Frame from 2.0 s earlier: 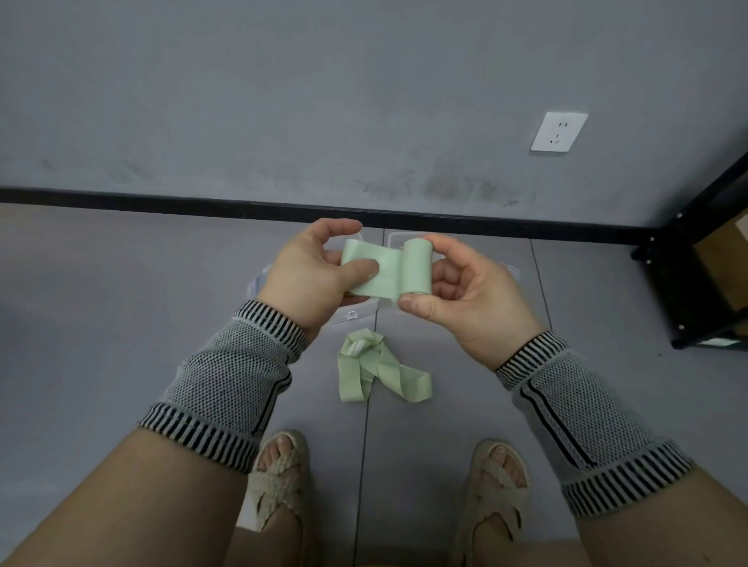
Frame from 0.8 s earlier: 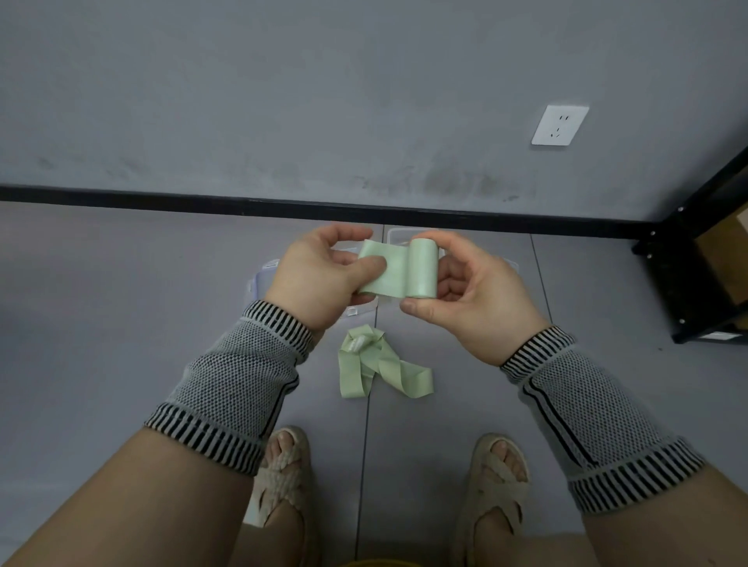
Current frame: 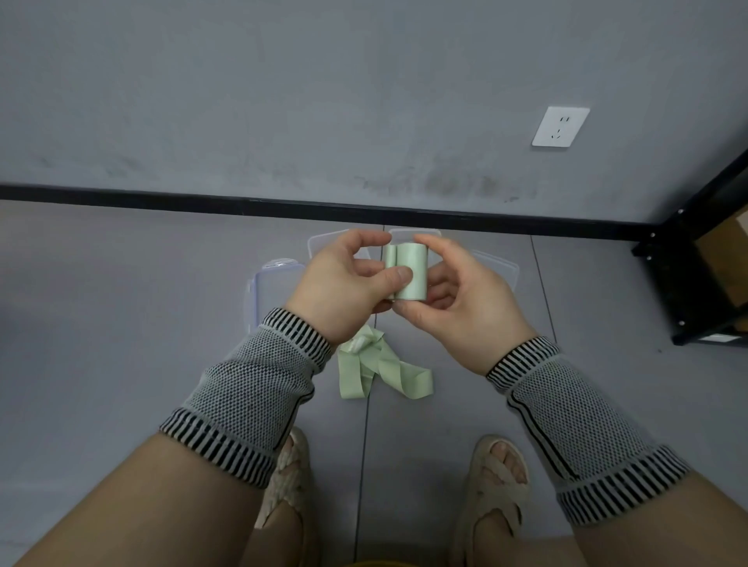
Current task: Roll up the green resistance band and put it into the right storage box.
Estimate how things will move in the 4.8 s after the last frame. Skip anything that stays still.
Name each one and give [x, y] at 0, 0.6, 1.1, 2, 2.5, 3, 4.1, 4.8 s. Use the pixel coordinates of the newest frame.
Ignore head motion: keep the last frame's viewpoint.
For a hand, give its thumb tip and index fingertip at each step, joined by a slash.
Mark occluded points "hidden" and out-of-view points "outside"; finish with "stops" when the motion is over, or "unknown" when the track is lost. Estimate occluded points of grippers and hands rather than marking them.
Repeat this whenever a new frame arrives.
green resistance band: [408, 271] [405, 254] [412, 245] [427, 247] [430, 232] [434, 255] [415, 267] [403, 267]
left hand: [407, 273]/[395, 241] [400, 259]/[387, 229] [399, 251]/[389, 222] [415, 254]/[405, 231] [418, 233]/[412, 220] [394, 260]/[394, 248] [395, 290]/[392, 265] [394, 275]/[393, 254]
right hand: [392, 302]/[406, 229] [402, 277]/[415, 252] [419, 262]/[428, 244] [440, 252]/[443, 235] [440, 230]/[449, 223] [441, 252]/[443, 252] [420, 266]/[423, 267] [404, 261]/[407, 266]

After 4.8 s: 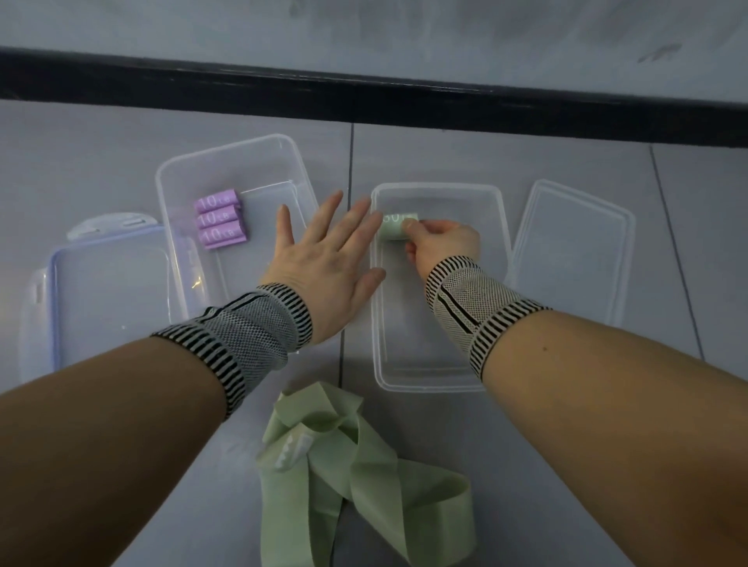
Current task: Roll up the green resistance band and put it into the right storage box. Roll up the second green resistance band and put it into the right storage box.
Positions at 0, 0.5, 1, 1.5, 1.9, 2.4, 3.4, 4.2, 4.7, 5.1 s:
green resistance band: [292, 479] [292, 479] [292, 479] [292, 479] [292, 479] [292, 479] [292, 479] [292, 479] [293, 481] [384, 505]
left hand: [382, 267]/[376, 204] [381, 262]/[377, 201] [382, 263]/[375, 201] [382, 264]/[375, 202] [383, 265]/[375, 202] [382, 263]/[375, 202] [383, 263]/[372, 203] [248, 498]/[257, 425] [258, 504]/[266, 438] [338, 541]/[349, 484]
right hand: [402, 216]/[406, 222] [394, 228]/[405, 223] [398, 224]/[416, 221] [397, 225]/[409, 230] [399, 223]/[413, 220] [401, 222]/[408, 228] [395, 235]/[436, 206] [383, 481]/[390, 451] [312, 453]/[319, 431] [438, 485]/[449, 492]

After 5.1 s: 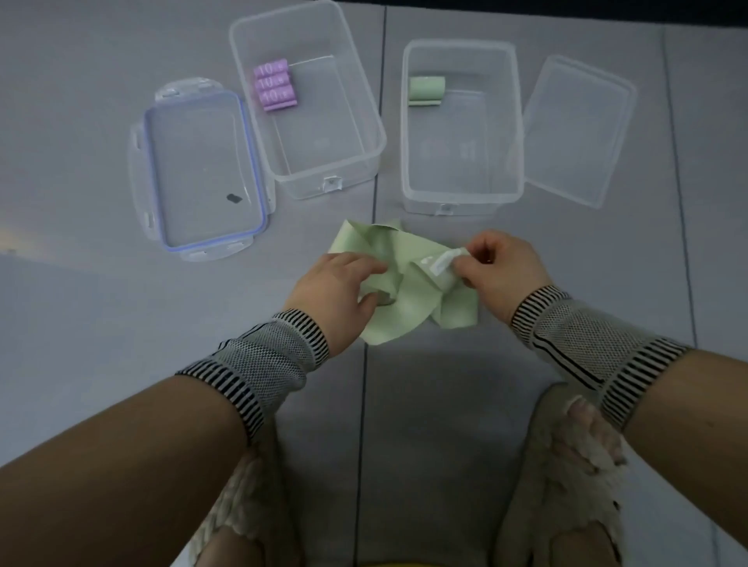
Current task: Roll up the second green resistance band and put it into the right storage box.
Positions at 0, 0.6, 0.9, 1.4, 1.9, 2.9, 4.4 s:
green resistance band: [456, 309] [456, 309] [456, 309] [456, 309] [456, 309] [456, 309] [400, 255]
green resistance band: [409, 281] [460, 269] [466, 295] [487, 284] [490, 274] [470, 255] [451, 310]
left hand: [377, 289]/[384, 259] [410, 299]/[403, 258] [451, 294]/[457, 274] [497, 277]/[486, 243] [496, 272]/[491, 268] [437, 250]/[420, 263] [389, 263]/[386, 237]
right hand: [451, 260]/[459, 262] [537, 284]/[528, 264] [513, 286]/[509, 266] [510, 263]/[513, 241] [508, 238]/[515, 217] [558, 220]/[567, 206] [421, 267]/[412, 266]

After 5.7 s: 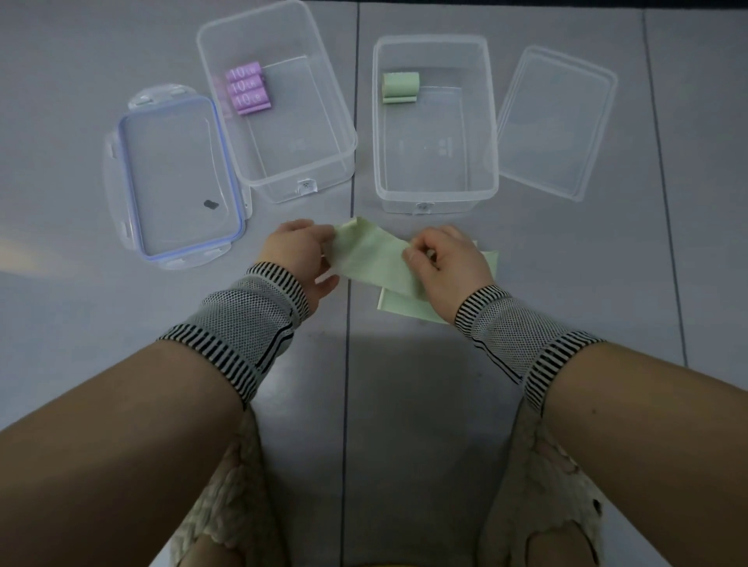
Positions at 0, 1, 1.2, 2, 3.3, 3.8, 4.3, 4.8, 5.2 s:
green resistance band: [374, 257] [433, 264] [440, 262] [324, 139] hidden hidden hidden hidden hidden
left hand: [332, 232]/[327, 223] [429, 280]/[435, 252] [447, 287]/[454, 254] [313, 104]/[336, 106] unknown
right hand: [406, 248]/[410, 258] [520, 264]/[513, 231] [504, 280]/[495, 267] [369, 89]/[353, 82] unknown

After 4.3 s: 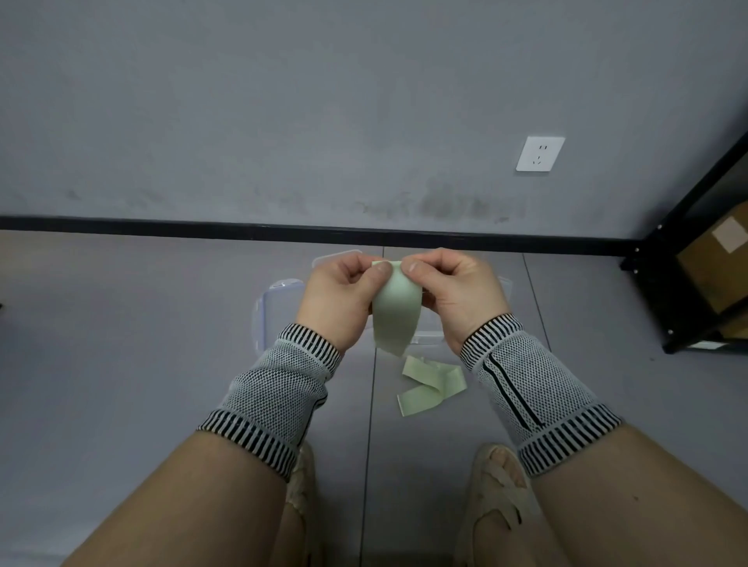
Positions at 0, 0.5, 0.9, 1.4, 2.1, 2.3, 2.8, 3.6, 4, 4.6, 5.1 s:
green resistance band: [396, 306] [398, 335] [388, 311] [375, 339] [382, 328] [375, 326] [389, 327] [380, 317] [393, 319] [381, 315] [382, 309]
left hand: [391, 263]/[397, 272] [387, 271]/[394, 276] [399, 272]/[398, 280] [377, 287]/[383, 291] [383, 268]/[381, 276] [388, 269]/[387, 277] [384, 280]/[386, 278] [384, 274]/[382, 267] [389, 274]/[384, 265] [386, 267]/[385, 262] [381, 276]/[381, 262]
right hand: [401, 266]/[402, 269] [396, 268]/[401, 269] [399, 272]/[398, 269] [396, 279]/[383, 280] [399, 268]/[386, 265] [391, 263]/[389, 276] [390, 278]/[396, 278] [389, 277]/[388, 266] [388, 268]/[391, 269] [391, 272]/[396, 262] [389, 266]/[393, 265]

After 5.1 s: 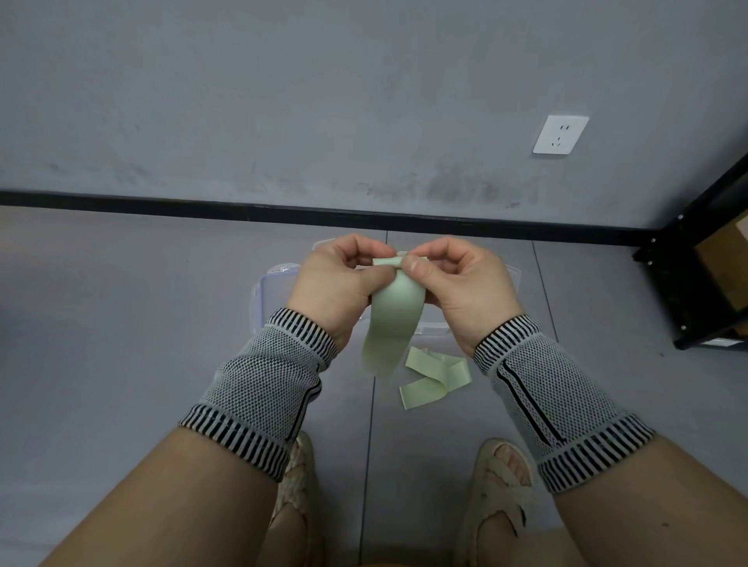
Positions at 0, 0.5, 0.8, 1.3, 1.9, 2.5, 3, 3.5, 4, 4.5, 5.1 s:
green resistance band: [394, 311] [395, 307] [395, 304] [397, 301] [398, 298] [396, 305] [415, 295] [418, 287] [418, 273] [418, 285] [399, 289]
left hand: [393, 274]/[394, 258] [397, 262]/[399, 256] [390, 264]/[392, 251] [394, 263]/[394, 255] [393, 258]/[392, 245] [389, 261]/[394, 246] [392, 257]/[393, 258] [397, 267]/[392, 267] [398, 260]/[401, 253] [403, 263]/[404, 256] [383, 253]/[380, 253]
right hand: [403, 262]/[408, 261] [408, 266]/[416, 253] [407, 259]/[412, 248] [412, 266]/[417, 249] [418, 248]/[425, 249] [415, 257]/[420, 238] [434, 244]/[440, 243] [439, 242]/[443, 241] [449, 237]/[452, 236] [447, 236]/[452, 234] [424, 246]/[435, 241]

